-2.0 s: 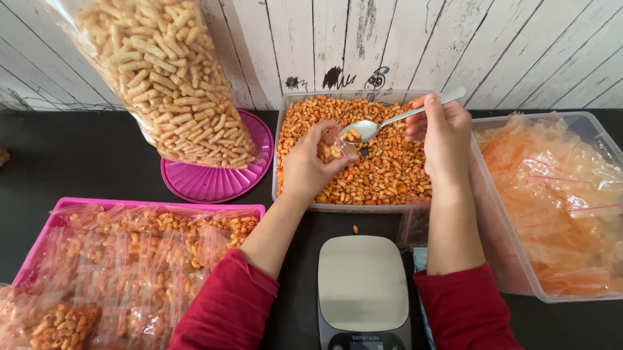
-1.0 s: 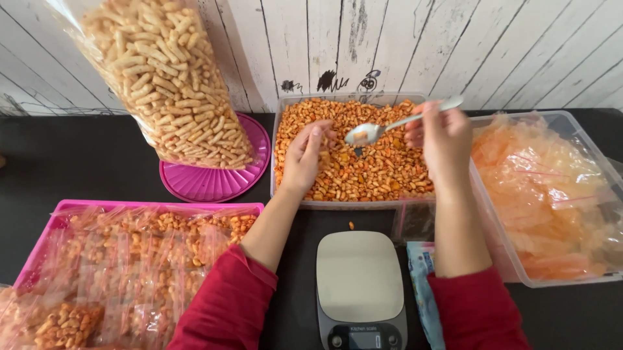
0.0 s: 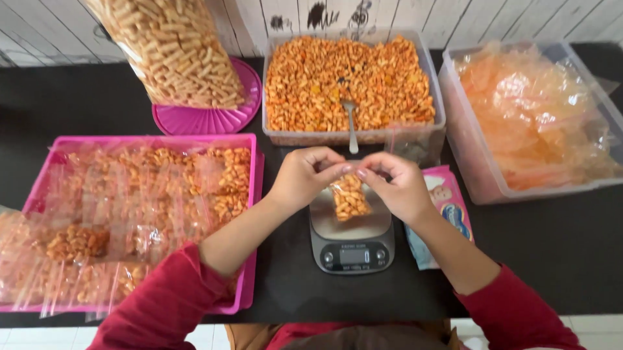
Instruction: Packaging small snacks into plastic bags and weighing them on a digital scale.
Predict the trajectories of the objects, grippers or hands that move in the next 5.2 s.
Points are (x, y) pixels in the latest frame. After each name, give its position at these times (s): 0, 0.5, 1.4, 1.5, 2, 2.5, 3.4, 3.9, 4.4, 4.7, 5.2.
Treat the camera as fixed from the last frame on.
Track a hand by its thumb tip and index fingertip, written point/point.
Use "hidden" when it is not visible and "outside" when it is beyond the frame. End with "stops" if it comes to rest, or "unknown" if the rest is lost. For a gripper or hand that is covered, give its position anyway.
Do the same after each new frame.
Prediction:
small zip bag of orange snacks: (349, 194) (356, 204) (356, 204) (356, 204) (356, 204) (356, 208) (331, 115) (332, 46) (328, 56) (325, 61) (324, 67)
left hand: (350, 169)/(346, 166) (321, 163)/(317, 164) (319, 158)/(318, 163) (320, 161)/(319, 164) (336, 190)/(342, 172) (335, 196)/(335, 180) (321, 97)/(320, 92) (327, 47)/(324, 46) (330, 57)/(315, 69) (333, 62)/(318, 74) (343, 74)/(331, 47)
right hand: (356, 171)/(356, 168) (382, 179)/(378, 165) (397, 171)/(392, 163) (396, 170)/(392, 163) (385, 174)/(381, 166) (368, 192)/(360, 181) (335, 111)/(340, 89) (344, 37)/(345, 28) (346, 54)/(333, 50) (335, 63)/(326, 56) (358, 61)/(350, 43)

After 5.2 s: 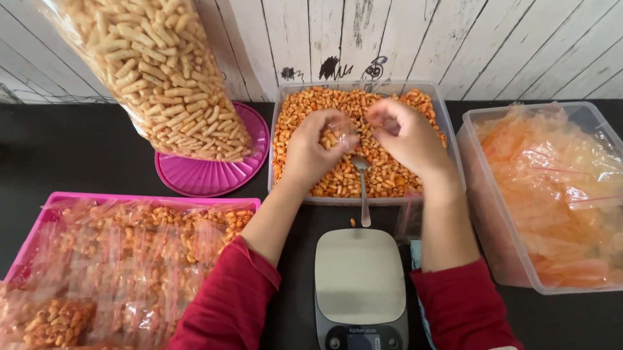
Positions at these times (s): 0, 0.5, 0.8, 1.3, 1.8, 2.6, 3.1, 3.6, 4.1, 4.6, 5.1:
metal spoon: (364, 191) (364, 185) (360, 181) (408, 101) (399, 105) (384, 115) (397, 107) (380, 115) (414, 105) (373, 155) (366, 181)
small zip bag of orange snacks: (338, 137) (330, 131) (327, 131) (330, 132) (328, 133) (339, 139) (339, 141) (343, 144) (340, 141) (327, 150) (339, 178)
left hand: (357, 141)/(346, 115) (359, 140)/(334, 112) (357, 141)/(331, 113) (359, 141)/(331, 116) (358, 142)/(334, 116) (361, 150)/(339, 117) (368, 160)/(347, 123) (369, 162)/(347, 119) (366, 160)/(343, 121) (311, 116)/(336, 106) (340, 151)/(341, 155)
right hand: (374, 133)/(366, 115) (368, 182)/(359, 179) (362, 181)/(353, 183) (418, 92)/(409, 93) (404, 90)/(392, 103) (378, 105)/(372, 117) (403, 92)/(390, 108) (375, 105)/(367, 121) (422, 86)/(411, 104) (368, 165)/(362, 156) (349, 246)/(359, 176)

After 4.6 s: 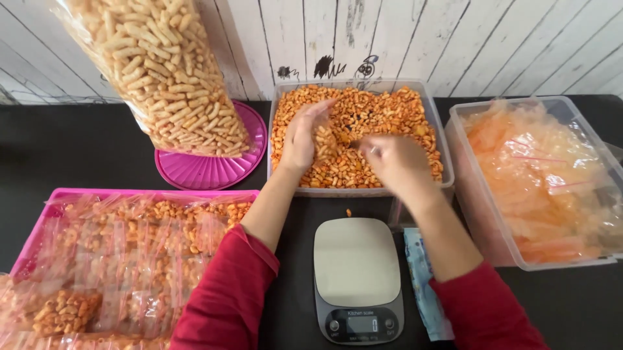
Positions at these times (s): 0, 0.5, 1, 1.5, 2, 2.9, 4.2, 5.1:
metal spoon: (368, 147) (360, 176) stops
small zip bag of orange snacks: (325, 141) (337, 166) (359, 268) (360, 267) (360, 268) (81, 296) hidden hidden
left hand: (309, 108)/(333, 100) (337, 141)/(338, 145) (353, 242)/(343, 241) (331, 208)/(328, 216) (357, 252)/(345, 244) (49, 311)/(53, 299) (332, 132)/(320, 121) (310, 143)/(308, 135)
right hand: (364, 154)/(357, 146) (347, 231)/(356, 165) (371, 249)/(371, 246) (401, 229)/(404, 218) (411, 225)/(415, 217) (418, 208)/(415, 207) (412, 221)/(412, 215) (541, 195)/(515, 165)

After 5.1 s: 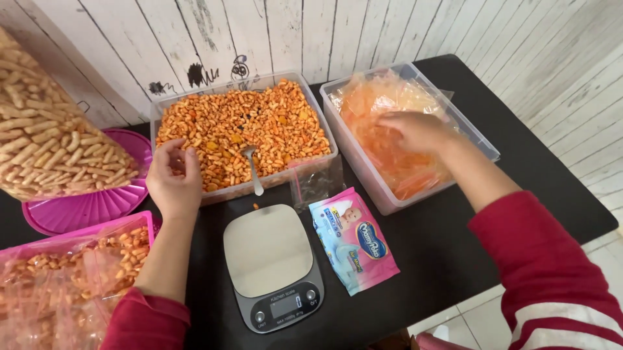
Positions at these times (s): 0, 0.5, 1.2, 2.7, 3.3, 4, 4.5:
right hand: (402, 143)/(379, 125) (385, 132)/(385, 126) (397, 135)/(396, 137) (399, 152)/(414, 159) (379, 129)/(375, 120) (422, 116)/(412, 113) (386, 147)/(384, 122)

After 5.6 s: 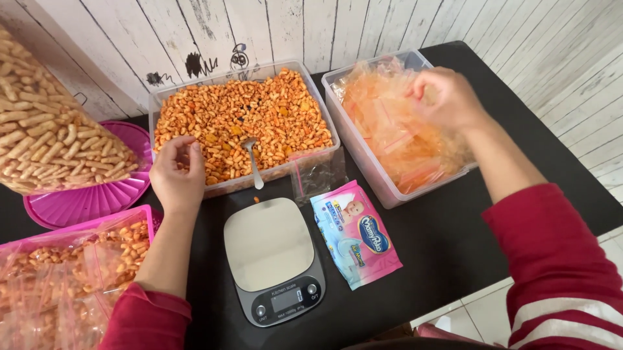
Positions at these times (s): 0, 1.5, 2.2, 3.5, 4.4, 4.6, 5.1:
small empty clear zip bag: hidden hidden (424, 103) (215, 115) (207, 110) (210, 112) (218, 130)
left hand: (194, 145)/(193, 141) (194, 145)/(193, 141) (193, 144)/(193, 141) (215, 116)/(201, 121) (189, 110)/(190, 108) (193, 113)/(193, 118) (241, 140)/(221, 104)
right hand: (405, 108)/(415, 99) (416, 134)/(420, 121) (426, 112)/(426, 101) (223, 105)/(217, 97) (216, 110)/(214, 103) (227, 104)/(212, 95) (223, 126)/(209, 123)

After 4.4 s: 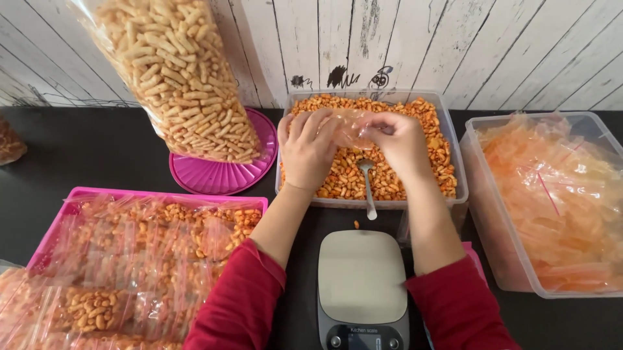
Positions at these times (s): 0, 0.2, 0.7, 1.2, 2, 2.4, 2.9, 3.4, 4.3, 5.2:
metal spoon: (368, 189) (368, 189) (368, 189) (368, 187) (382, 121) (381, 126) (406, 109) (373, 139) (394, 139) (397, 123)
small empty clear zip bag: (350, 129) (351, 131) (350, 149) (331, 130) (341, 140) (341, 142) (323, 129) (315, 126) stops
left hand: (333, 126)/(335, 123) (333, 127)/(332, 132) (364, 163)/(359, 125) (348, 139)/(332, 110) (363, 155)/(341, 112) (360, 155)/(340, 111) (342, 127)/(323, 109) (331, 126)/(312, 109) (335, 130)/(315, 110) (336, 127)/(317, 107)
right hand: (358, 132)/(359, 125) (371, 129)/(360, 116) (360, 148)/(347, 142) (377, 191)/(357, 190) (379, 123)/(370, 120) (376, 128)/(366, 125) (413, 103)/(405, 104) (378, 132)/(374, 138) (400, 131)/(396, 135) (401, 121)/(394, 121)

